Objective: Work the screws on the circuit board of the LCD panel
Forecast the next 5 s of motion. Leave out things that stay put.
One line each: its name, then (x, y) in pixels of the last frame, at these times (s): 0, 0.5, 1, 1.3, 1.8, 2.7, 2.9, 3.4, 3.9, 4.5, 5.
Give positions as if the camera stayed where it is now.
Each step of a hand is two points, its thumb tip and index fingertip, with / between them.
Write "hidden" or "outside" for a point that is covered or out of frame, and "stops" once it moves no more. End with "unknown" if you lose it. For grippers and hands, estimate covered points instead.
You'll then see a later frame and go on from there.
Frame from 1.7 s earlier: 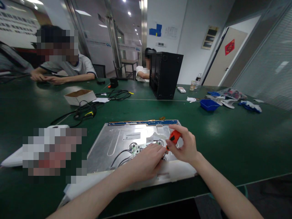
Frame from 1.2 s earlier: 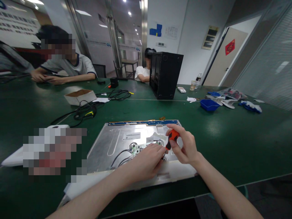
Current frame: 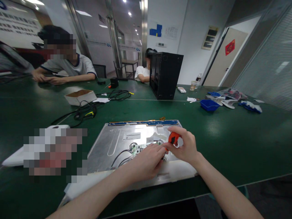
right hand: (165, 141)/(167, 132) (169, 140)/(166, 128) (170, 143)/(166, 129) (169, 140)/(166, 129) (171, 143)/(166, 129) (172, 142)/(166, 130) (170, 140)/(168, 128) (170, 144)/(166, 130) (167, 140)/(166, 130) (171, 144)/(165, 130) (167, 143)/(165, 131)

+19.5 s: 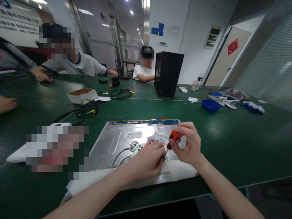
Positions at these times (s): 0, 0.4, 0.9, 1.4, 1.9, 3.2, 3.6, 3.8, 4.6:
right hand: (171, 140)/(173, 132) (169, 142)/(174, 131) (172, 141)/(171, 131) (167, 141)/(173, 133) (168, 140)/(172, 132) (170, 140)/(169, 131) (168, 142)/(170, 130) (169, 141)/(167, 130) (170, 141)/(166, 130)

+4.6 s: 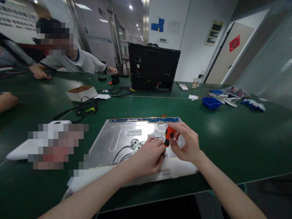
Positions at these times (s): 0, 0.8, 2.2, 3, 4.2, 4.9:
right hand: (170, 139)/(167, 127) (170, 139)/(172, 127) (171, 136)/(168, 126) (170, 138)/(172, 128) stops

